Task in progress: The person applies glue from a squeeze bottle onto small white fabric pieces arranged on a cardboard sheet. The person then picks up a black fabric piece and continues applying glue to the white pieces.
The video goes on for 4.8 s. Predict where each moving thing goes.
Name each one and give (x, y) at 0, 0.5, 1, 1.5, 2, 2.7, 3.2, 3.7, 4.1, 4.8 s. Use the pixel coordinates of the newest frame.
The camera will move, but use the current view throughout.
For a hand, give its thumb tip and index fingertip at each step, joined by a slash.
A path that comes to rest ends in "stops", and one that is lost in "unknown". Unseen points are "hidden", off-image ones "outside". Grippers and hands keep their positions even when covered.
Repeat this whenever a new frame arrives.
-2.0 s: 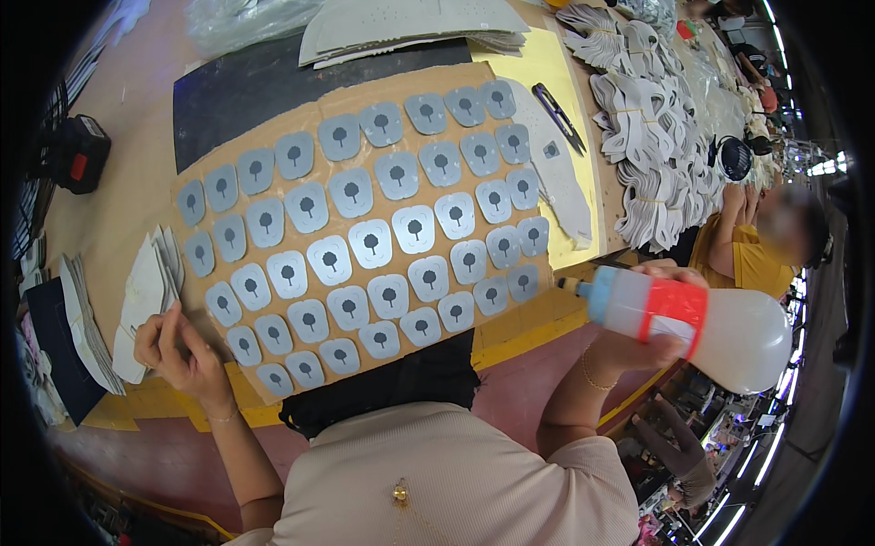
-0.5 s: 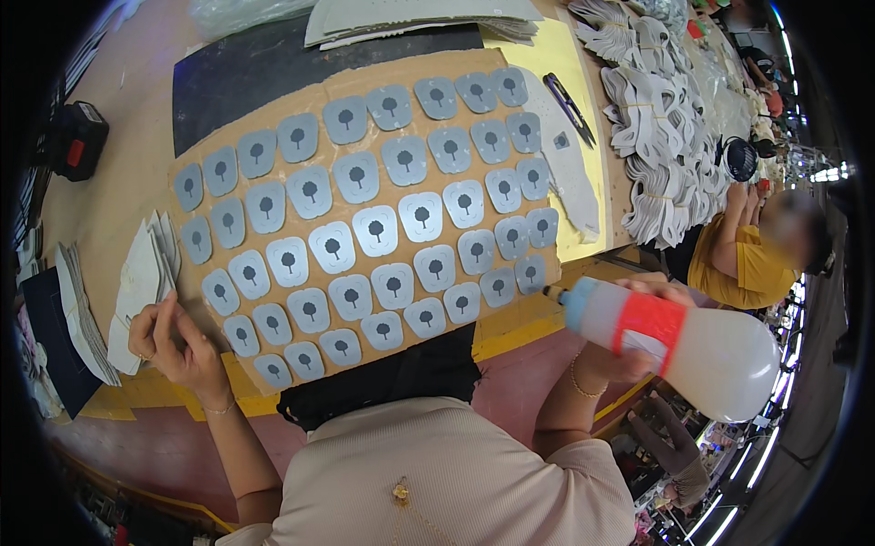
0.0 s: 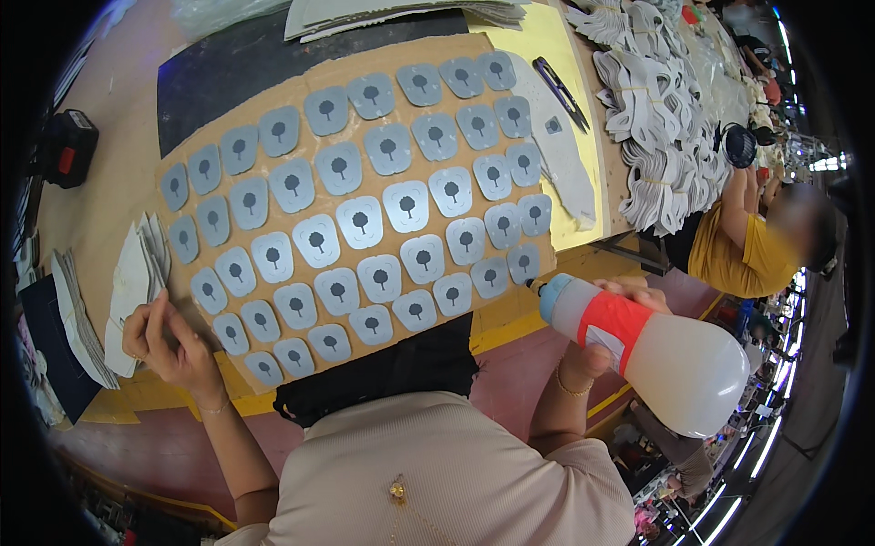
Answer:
squeeze glue bottle with red label: (640, 349) (729, 374) (666, 329) (662, 310) (640, 330) (667, 343) (609, 340) (617, 349) (661, 357) (727, 357)
right hand: (587, 363)/(646, 289) (731, 416)/(751, 335) (636, 344)/(672, 273) (629, 314)/(667, 255) (581, 352)/(643, 264) (633, 384)/(673, 280) (536, 360)/(611, 274) (553, 364)/(619, 289) (623, 373)/(681, 296) (725, 408)/(743, 302)

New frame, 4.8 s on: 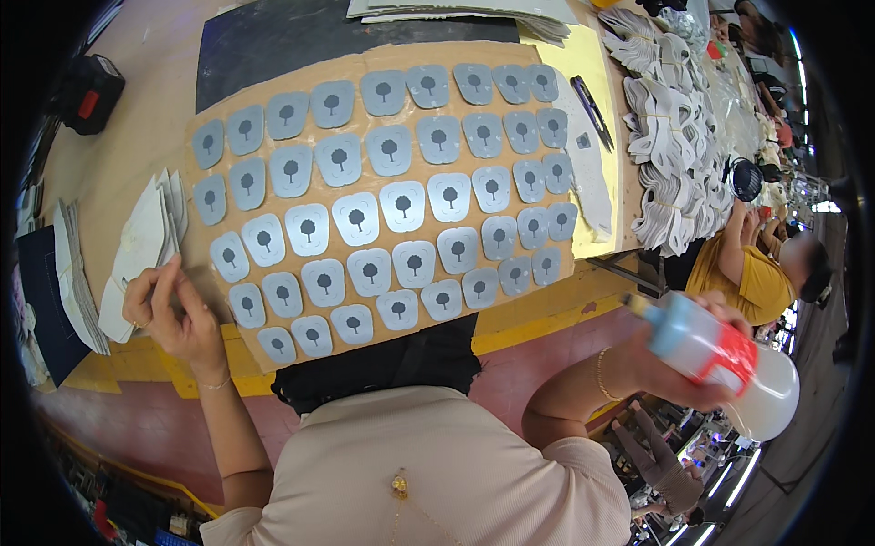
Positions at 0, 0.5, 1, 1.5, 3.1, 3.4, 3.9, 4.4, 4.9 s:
squeeze glue bottle with red label: (725, 363) (680, 366) (608, 333) (676, 391) (605, 380) (635, 372) (589, 377) (755, 403) (729, 392)
left hand: (178, 272)/(176, 254) (178, 277)/(176, 257) (177, 275)/(175, 256) (180, 269)/(177, 253) (178, 276)/(176, 258) (178, 273)/(175, 257) (178, 273)/(175, 257) (173, 278)/(169, 262) (526, 89)/(587, 67)
right hand: (722, 409)/(740, 316) (641, 405)/(699, 307) (521, 356)/(612, 256) (655, 463)/(714, 342) (545, 401)/(611, 312) (601, 414)/(645, 312) (520, 401)/(600, 304) (755, 440)/(779, 374) (728, 424)/(747, 360)

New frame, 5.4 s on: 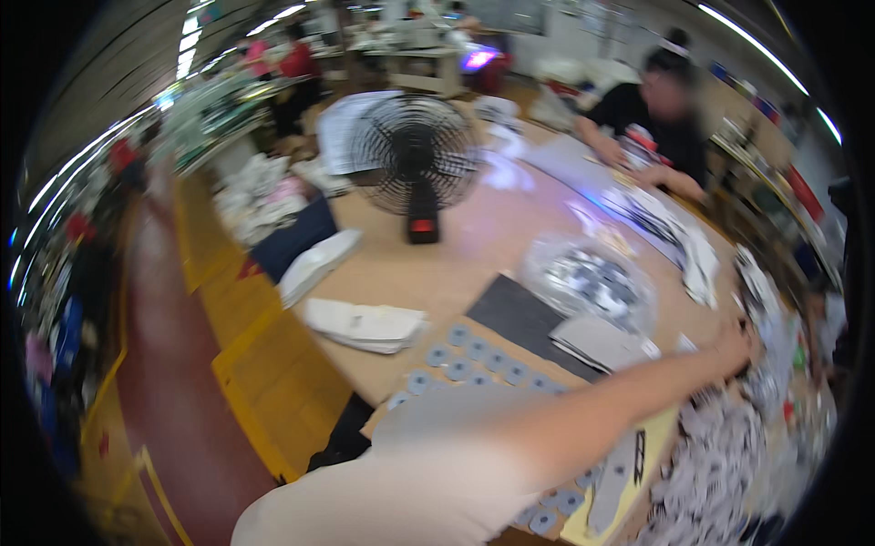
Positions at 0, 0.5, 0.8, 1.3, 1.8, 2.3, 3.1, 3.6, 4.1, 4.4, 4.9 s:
squeeze glue bottle with red label: outside outside outside (743, 387) (742, 367) (738, 366) (736, 361) (734, 370) (729, 357) (731, 359) (758, 405)
black cloth: (714, 362) (739, 355) (750, 352) (736, 349) (744, 331) (745, 335) (749, 319) (769, 263) (760, 227) (745, 262) (696, 344)
left hand: (738, 364)/(744, 351) (733, 358)/(731, 355) (747, 339)/(749, 330) (736, 336)/(740, 333) (742, 333)/(743, 328) (752, 319)/(749, 315) (745, 313)/(747, 307) (778, 230)/(783, 234) (761, 148)/(769, 139) (737, 82)/(747, 76) (694, 311)/(713, 307)
right hand: outside (672, 512)/(690, 475) outside (750, 382)/(740, 372) (748, 358)/(739, 347) (748, 355)/(737, 343) (746, 353)/(732, 341) (744, 363)/(729, 353) (737, 350)/(723, 343) (743, 357)/(727, 349) (776, 403)/(760, 384)

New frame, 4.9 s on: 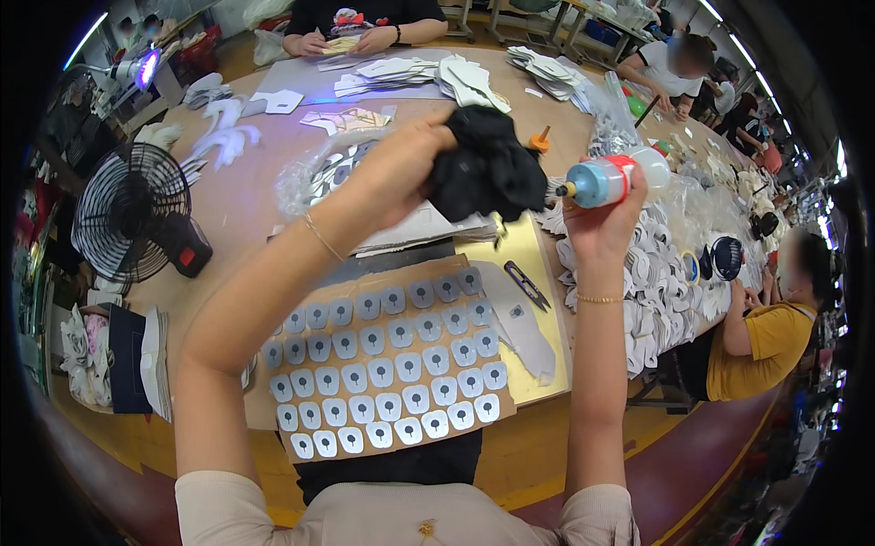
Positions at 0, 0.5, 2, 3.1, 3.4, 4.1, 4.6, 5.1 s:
squeeze glue bottle with red label: (617, 177) (578, 188) (428, 214) (418, 222) (398, 235) (411, 235) (397, 250) (449, 237)
black cloth: (485, 164) (386, 256) (288, 346) (231, 326) (243, 327) (251, 325) stops
left hand: (454, 136)/(480, 118) (404, 281)/(402, 191) (284, 334)/(292, 310) (215, 318)/(229, 291) (224, 318)/(242, 292) (230, 316)/(253, 288) stops
right hand: (638, 165)/(605, 156) (627, 178)/(555, 138) (394, 230)/(419, 196) (375, 247)/(399, 212) (367, 262)/(389, 221) (378, 268)/(401, 227) (366, 284)/(385, 236) (433, 246)/(437, 212)

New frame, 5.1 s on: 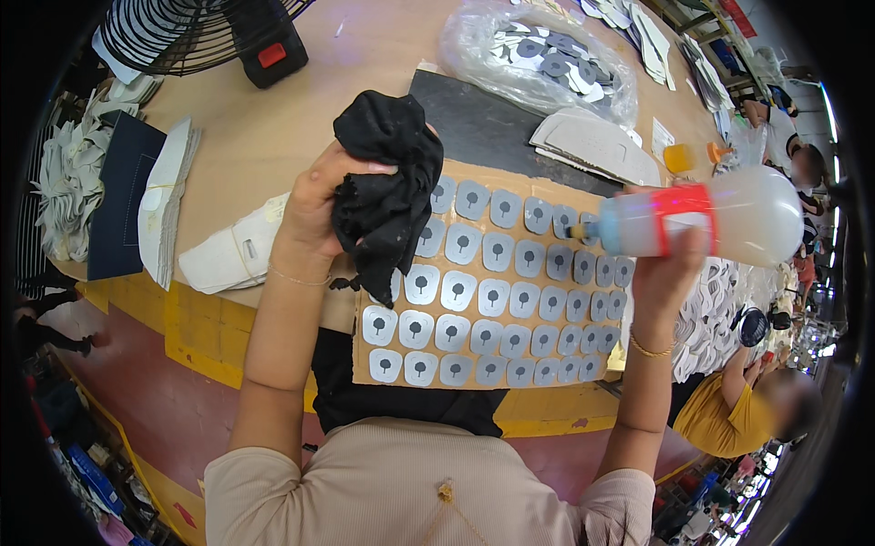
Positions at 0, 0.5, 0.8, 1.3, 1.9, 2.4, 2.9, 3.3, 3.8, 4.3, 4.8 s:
squeeze glue bottle with red label: (697, 221) (636, 217) (692, 209) (642, 197) (643, 211) (633, 217) (641, 230) (710, 240) (632, 279) (676, 254) (626, 239)
left hand: (368, 167)/(406, 130) (366, 164)/(402, 131) (367, 165)/(403, 130) (371, 166)/(409, 129) (362, 165)/(402, 132) (365, 163)/(399, 130) (367, 160)/(402, 131) (369, 162)/(401, 133) (369, 159)/(401, 135) (372, 156)/(400, 133) (374, 145)/(399, 127)
right hand: (697, 228)/(678, 180) (595, 226)/(618, 189) (676, 206)/(675, 180) (594, 206)/(620, 179) (605, 227)/(620, 194) (567, 238)/(601, 194) (582, 246)/(606, 214) (732, 259)/(681, 200) (568, 295)/(604, 237) (668, 272)/(653, 213) (588, 262)/(602, 212)

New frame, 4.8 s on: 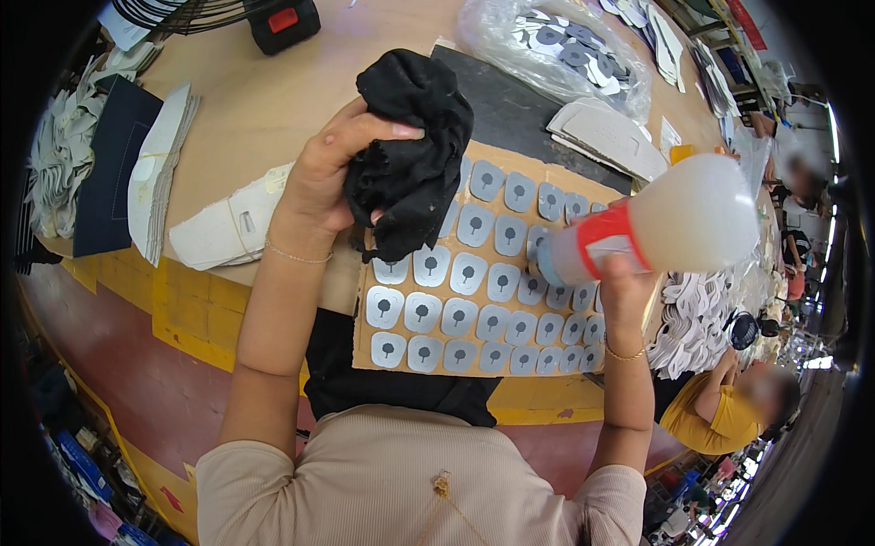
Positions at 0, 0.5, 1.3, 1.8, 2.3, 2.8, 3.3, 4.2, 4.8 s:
squeeze glue bottle with red label: (640, 232) (635, 221) (650, 178) (659, 159) (616, 146) (624, 129) (625, 132) (688, 164) (626, 175)
black cloth: (410, 147) (415, 142) (380, 136) (380, 136) (388, 137) (390, 135) (393, 135) (391, 143) (395, 135)
left hand: (395, 114)/(419, 99) (415, 100)/(426, 106) (280, 66)/(407, 62) (307, 60)/(406, 64) (318, 70)/(399, 63) (348, 70)/(400, 70) (349, 75)/(401, 72) stops
right hand: (604, 251)/(616, 204) (585, 237)/(610, 192) (601, 178)/(626, 154) (639, 156)/(634, 139) (583, 156)/(597, 130) (573, 143)/(595, 118) (589, 140)/(595, 119) (626, 162)/(646, 138) (570, 195)/(598, 156)

